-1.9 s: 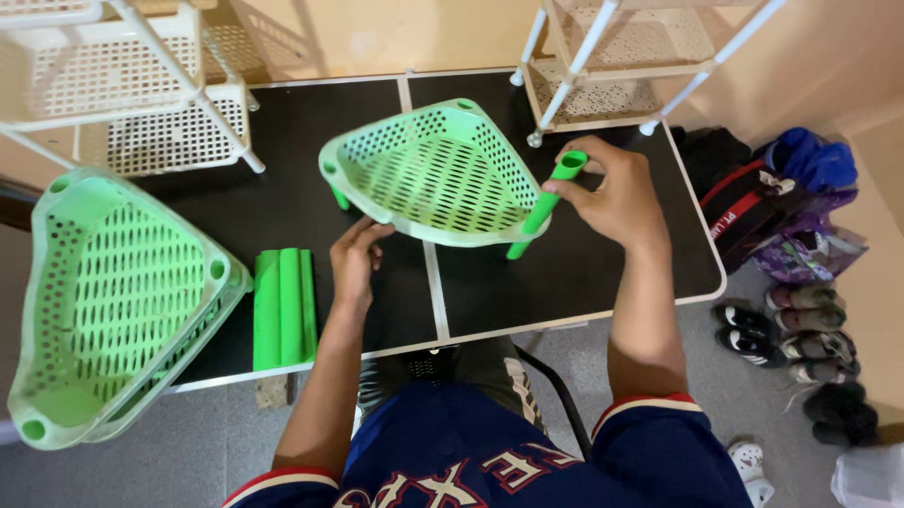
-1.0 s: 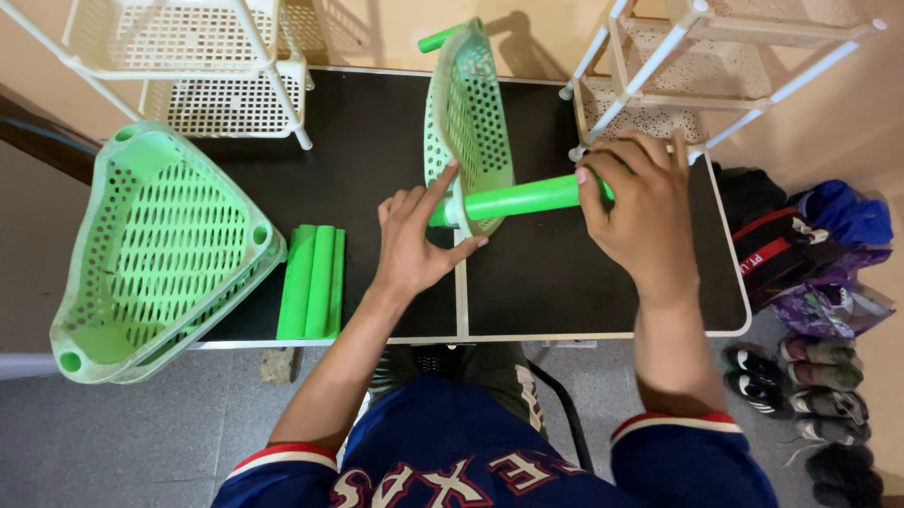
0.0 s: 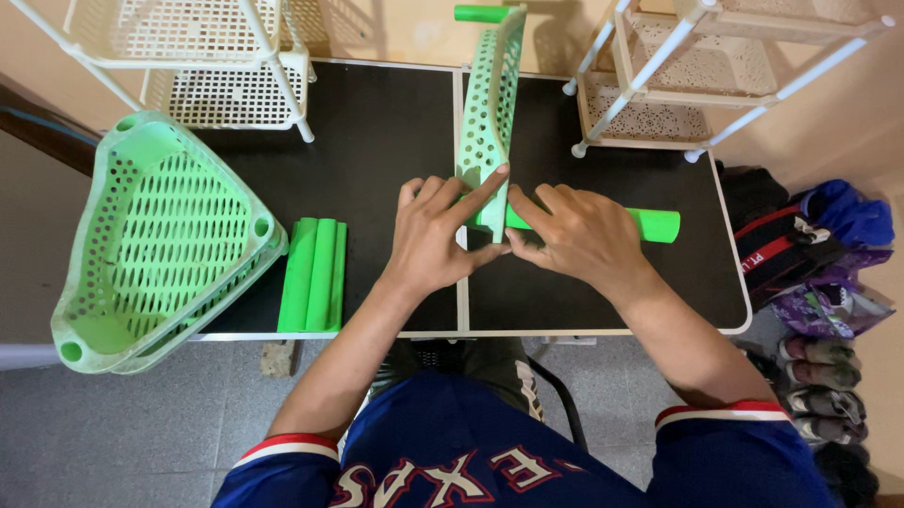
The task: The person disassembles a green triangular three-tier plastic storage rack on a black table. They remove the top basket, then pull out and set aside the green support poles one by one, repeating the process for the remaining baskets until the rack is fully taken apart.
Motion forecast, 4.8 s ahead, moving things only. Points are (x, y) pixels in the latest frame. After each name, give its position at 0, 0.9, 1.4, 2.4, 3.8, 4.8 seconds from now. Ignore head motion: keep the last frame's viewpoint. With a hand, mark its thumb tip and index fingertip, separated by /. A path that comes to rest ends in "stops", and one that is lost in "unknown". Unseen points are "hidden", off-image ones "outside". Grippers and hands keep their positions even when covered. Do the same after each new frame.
green triangular plastic basket: (490, 120) (477, 133) (477, 156) (479, 167) stops
long green support pole: (593, 222) (586, 207) (554, 196) (536, 189) (290, 270) (302, 280)
short green plastic leg: hidden (422, 218) (433, 239) hidden hidden hidden
left hand: (504, 251)/(504, 166) (465, 221)/(414, 171) (469, 242)/(422, 205) (454, 238)/(425, 214) (279, 327)/(253, 307) (291, 327)/(271, 312)
right hand: (514, 232)/(516, 189) (578, 188)/(575, 147) (557, 172)/(565, 152) (542, 173)/(549, 150) (293, 240)/(287, 209) (328, 240)/(302, 227)

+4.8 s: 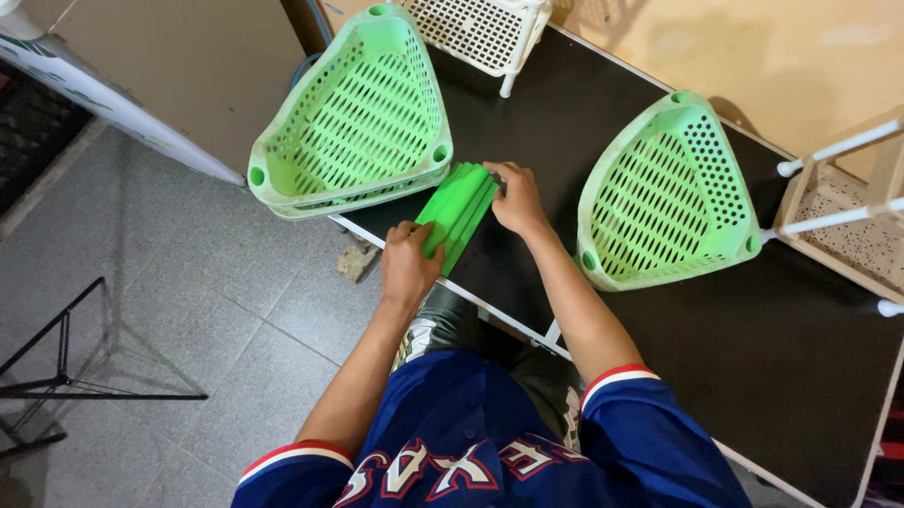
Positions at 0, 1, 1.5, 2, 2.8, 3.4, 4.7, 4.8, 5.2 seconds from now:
green triangular plastic basket: (667, 198) (667, 198) (667, 198) (675, 197) (716, 148) (669, 164) (647, 225) (648, 228) (695, 247)
short green plastic leg: hidden hidden (590, 263) (619, 257) (674, 245) (655, 253) (602, 209) (625, 199) (745, 232)
left hand: (440, 247)/(431, 224) (444, 227)/(431, 209) (568, 216)/(568, 196) (605, 276)/(635, 238) (638, 215)/(644, 201) (609, 238)/(621, 231) (595, 235)/(570, 187) (618, 243)/(590, 178) (697, 270)/(689, 190)
right hand: (499, 189)/(485, 165) (508, 189)/(492, 153) (642, 212)/(638, 174) (722, 284)/(725, 249) (694, 260)/(710, 229) (656, 263)/(668, 246) (699, 264)/(717, 243) (709, 266)/(726, 240) (743, 278)/(817, 218)

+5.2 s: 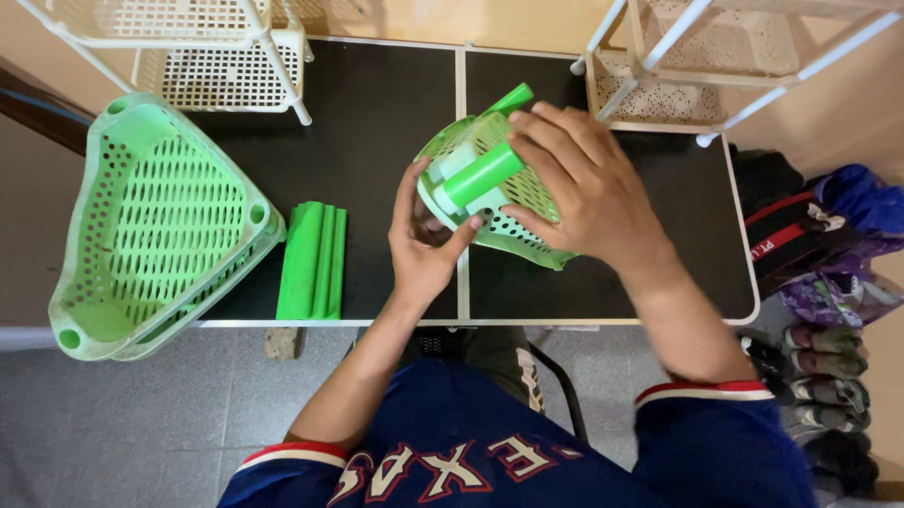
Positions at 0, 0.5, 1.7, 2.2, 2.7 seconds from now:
green triangular plastic basket: (492, 190) (511, 190) (516, 210) (496, 203) (518, 217)
short green plastic leg: (483, 172) (499, 186) hidden (565, 145) (535, 163)
left hand: (477, 219)/(428, 157) (504, 233)/(462, 152) (478, 228)/(455, 181) (439, 216)/(407, 174) (462, 229)/(419, 191)
right hand: (497, 213)/(506, 140) (511, 225)/(486, 177) (497, 211)/(522, 174) (579, 169)/(549, 112) (521, 181)/(531, 146)

